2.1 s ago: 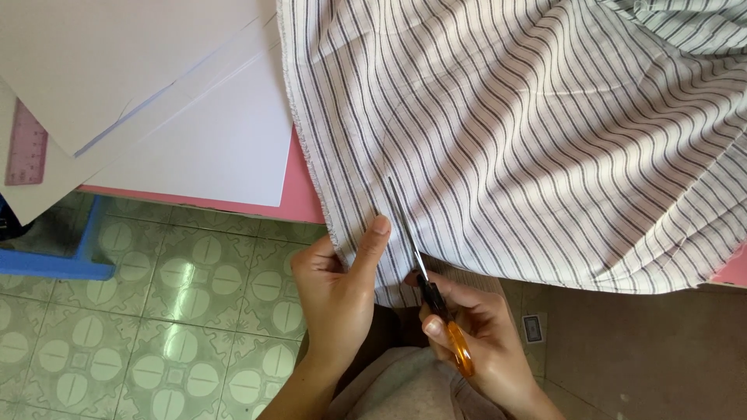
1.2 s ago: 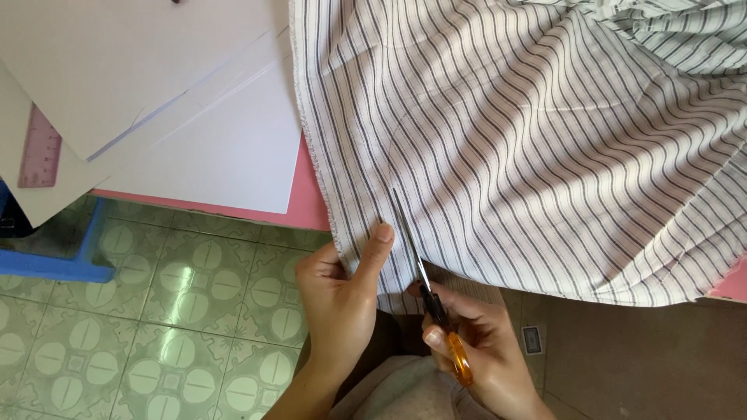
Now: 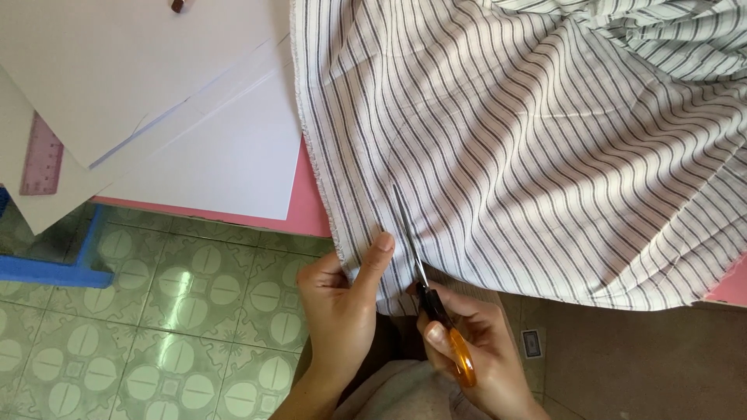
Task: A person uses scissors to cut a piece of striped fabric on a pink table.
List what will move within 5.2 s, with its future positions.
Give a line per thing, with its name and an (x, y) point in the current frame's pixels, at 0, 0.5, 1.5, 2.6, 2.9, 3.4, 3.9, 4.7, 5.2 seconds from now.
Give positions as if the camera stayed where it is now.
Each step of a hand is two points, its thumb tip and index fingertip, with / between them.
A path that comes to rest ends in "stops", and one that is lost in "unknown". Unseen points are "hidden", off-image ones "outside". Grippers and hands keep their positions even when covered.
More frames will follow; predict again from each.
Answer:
orange and black scissors: (426, 291) (424, 289) (425, 288) (421, 276) (424, 276) (424, 275) (425, 274) stops
white striped fabric: (522, 146) (522, 146) (524, 145) (529, 144) (530, 145) (533, 145) (534, 144) (537, 142) (540, 141)
left hand: (389, 242)/(395, 259) (390, 242)/(394, 242) (392, 243)/(396, 240) (395, 249)/(399, 268) (398, 252)/(403, 263) (397, 254)/(401, 250) (399, 254)/(405, 256) (400, 257)/(406, 257) (404, 260)/(398, 299)
right hand: (426, 328)/(410, 294) (421, 325)/(404, 289) (418, 324)/(402, 291) (418, 307)/(395, 294) (420, 307)/(400, 300) (417, 307)/(402, 306) (417, 307)/(399, 292) (417, 311)/(400, 296) (423, 309)/(412, 312)

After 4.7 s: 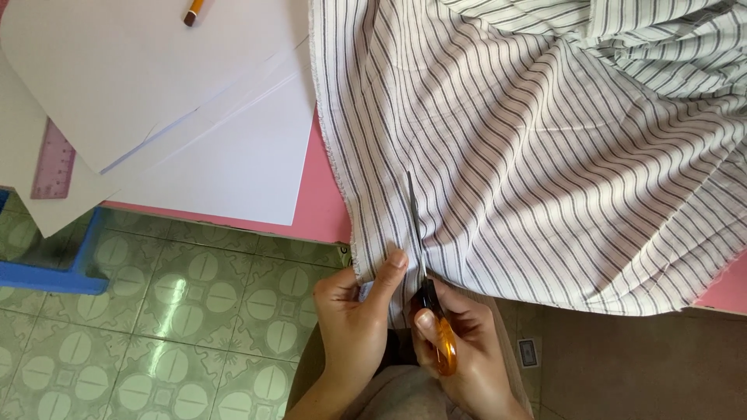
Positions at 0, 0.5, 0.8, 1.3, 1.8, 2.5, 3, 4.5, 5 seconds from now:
orange and black scissors: (426, 281) (430, 281) (451, 292) (431, 299) (447, 281) (441, 293) stops
white striped fabric: (532, 153) (535, 152) (545, 147) (569, 129) (558, 126) (542, 135) (538, 133) (533, 137) (533, 138)
left hand: (402, 261)/(408, 261) (407, 264)/(400, 302) (383, 241)/(359, 277) (393, 141)/(350, 200) (387, 180)/(373, 228) (403, 223)/(401, 256) (404, 219)/(395, 261) (399, 213)/(398, 234) (398, 214)/(397, 236)
right hand: (419, 314)/(402, 300) (424, 312)/(413, 315) (450, 337)/(435, 337) (434, 337)/(407, 295) (455, 319)/(415, 274) (438, 330)/(406, 283) (439, 327)/(405, 280) (433, 331)/(429, 277) (428, 325)/(418, 271)

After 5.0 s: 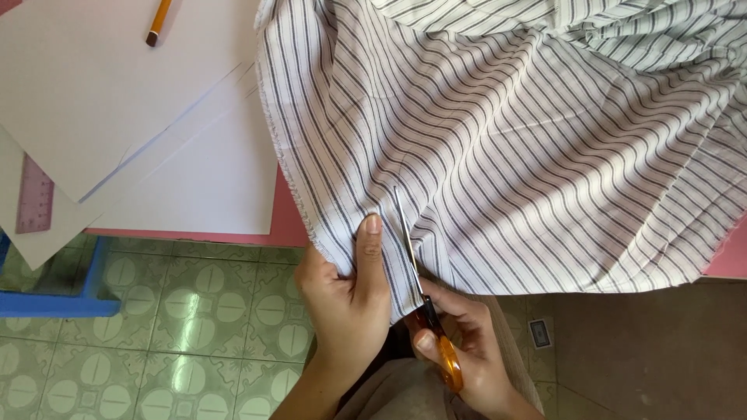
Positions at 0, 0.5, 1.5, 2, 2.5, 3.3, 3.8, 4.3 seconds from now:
orange and black scissors: (424, 295) (425, 297) (422, 298) (421, 297) (420, 296) (431, 290) (536, 333) (646, 92)
white striped fabric: (500, 138) (500, 139) (499, 138) (499, 139) (497, 137) (504, 135) (545, 96) (594, 59)
left hand: (372, 226)/(374, 247) (372, 226)/(374, 247) (368, 224)/(370, 245) (368, 222)/(370, 247) (368, 221)/(370, 233) (389, 232)/(385, 270) (327, 181)/(317, 148) (332, 19)/outside
right hand: (415, 332)/(404, 277) (419, 333)/(407, 282) (415, 337)/(411, 281) (416, 335)/(410, 282) (411, 335)/(403, 278) (433, 328)/(405, 280) (536, 383)/(525, 302) (635, 127)/(656, 81)

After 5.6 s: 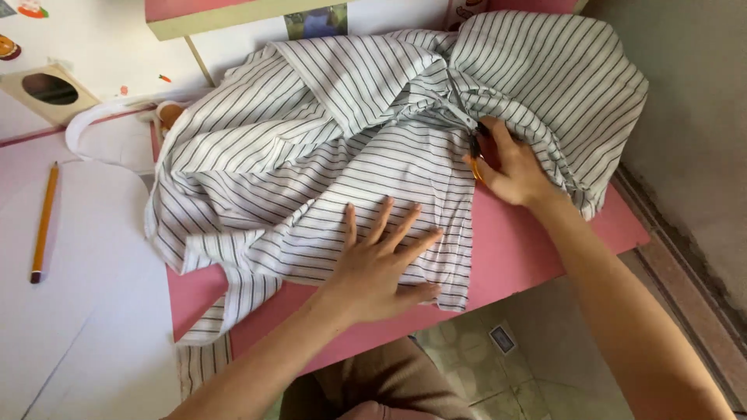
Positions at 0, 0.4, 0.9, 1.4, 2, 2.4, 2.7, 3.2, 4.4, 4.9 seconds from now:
orange and black scissors: (470, 132) (466, 106) (489, 122) (479, 141) (509, 196) (541, 209) (572, 230) (524, 389) (480, 394) (477, 387)
white striped fabric: (391, 152) (392, 149) (399, 145) (394, 123) (382, 130) (376, 153) (378, 171) (368, 194) (374, 234) (378, 240)
left hand: (443, 291)/(442, 229) (447, 301)/(431, 239) (399, 171)/(375, 153) (381, 140)/(369, 112) (495, 254)/(486, 252) (483, 342)/(476, 320) (403, 266)/(442, 269) (425, 272)/(458, 269) (440, 298)/(486, 310) (460, 314)/(455, 302)
right hand: (472, 156)/(478, 125) (463, 133)/(472, 98) (494, 143)/(503, 113) (472, 157)/(497, 138) (488, 195)/(481, 222) (501, 228)/(525, 223) (525, 239)/(547, 247) outside/(486, 365) (471, 410)/(453, 389) (466, 400)/(451, 390)

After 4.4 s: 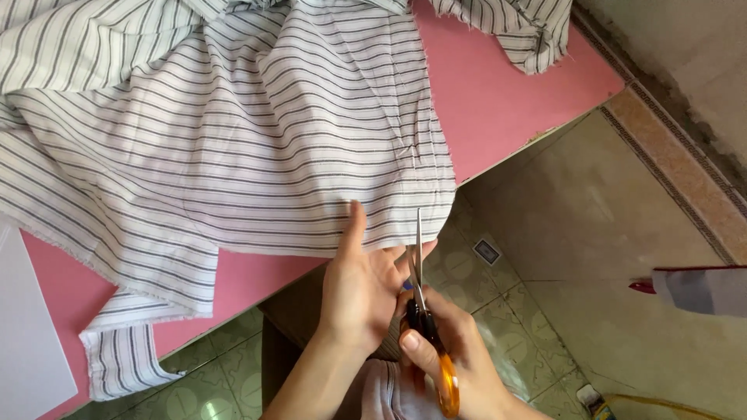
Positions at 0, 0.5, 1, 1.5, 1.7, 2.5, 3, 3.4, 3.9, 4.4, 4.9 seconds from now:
orange and black scissors: (421, 313) (420, 306) (424, 298) (422, 296) (421, 296) (423, 297) (424, 298) (423, 298) (424, 298) (419, 285) (420, 272)
white striped fabric: (239, 134) (257, 145) (265, 150) (268, 149) (267, 150) (269, 151) (270, 151) (269, 154) (268, 151) (265, 147) (263, 145)
left hand: (352, 204)/(426, 212) (387, 221)/(388, 211) (388, 222)/(404, 221) (391, 225)/(394, 216) (388, 226)/(399, 225) (387, 223)/(408, 229) (385, 221)/(402, 219) (385, 223)/(400, 221) (383, 221)/(402, 220) (383, 226)/(397, 225) (385, 225)/(400, 228)
right hand: (407, 335)/(393, 314) (401, 325)/(393, 317) (401, 319)/(405, 318) (397, 314)/(401, 317) (397, 314)/(399, 315) (396, 316)/(398, 310) (397, 316)/(402, 316) (395, 316)/(399, 314) (401, 313)/(409, 324) (394, 303)/(395, 297) (396, 291)/(399, 293)

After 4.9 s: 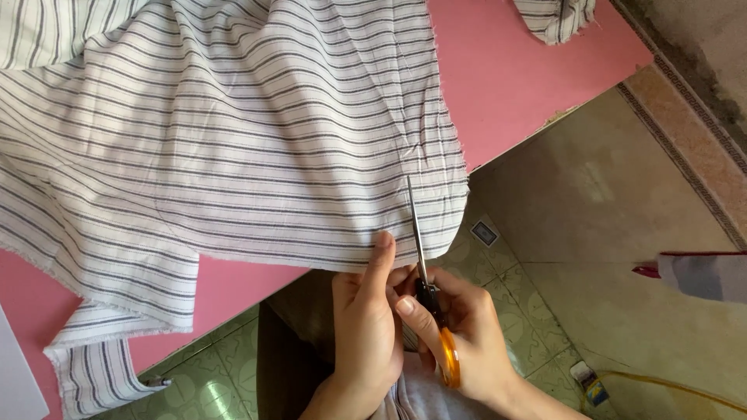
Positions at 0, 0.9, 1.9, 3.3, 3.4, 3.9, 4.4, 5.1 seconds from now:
orange and black scissors: (425, 285) (423, 281) (426, 282) (421, 246) stops
white striped fabric: (239, 140) (236, 139) (235, 136) (235, 126) stops
left hand: (385, 233)/(403, 235) (385, 237)/(402, 239) (384, 236)/(403, 228) (378, 247)/(386, 243) (381, 248)/(386, 245) (384, 249)/(387, 247) (382, 240)/(386, 225) (386, 243)/(387, 229)
right hand: (398, 307)/(401, 306) (397, 304)/(397, 305) (401, 297)/(392, 300) (389, 255)/(415, 304) (389, 255)/(417, 303) (391, 256)/(423, 315) (395, 258)/(422, 301) (389, 257)/(415, 300)

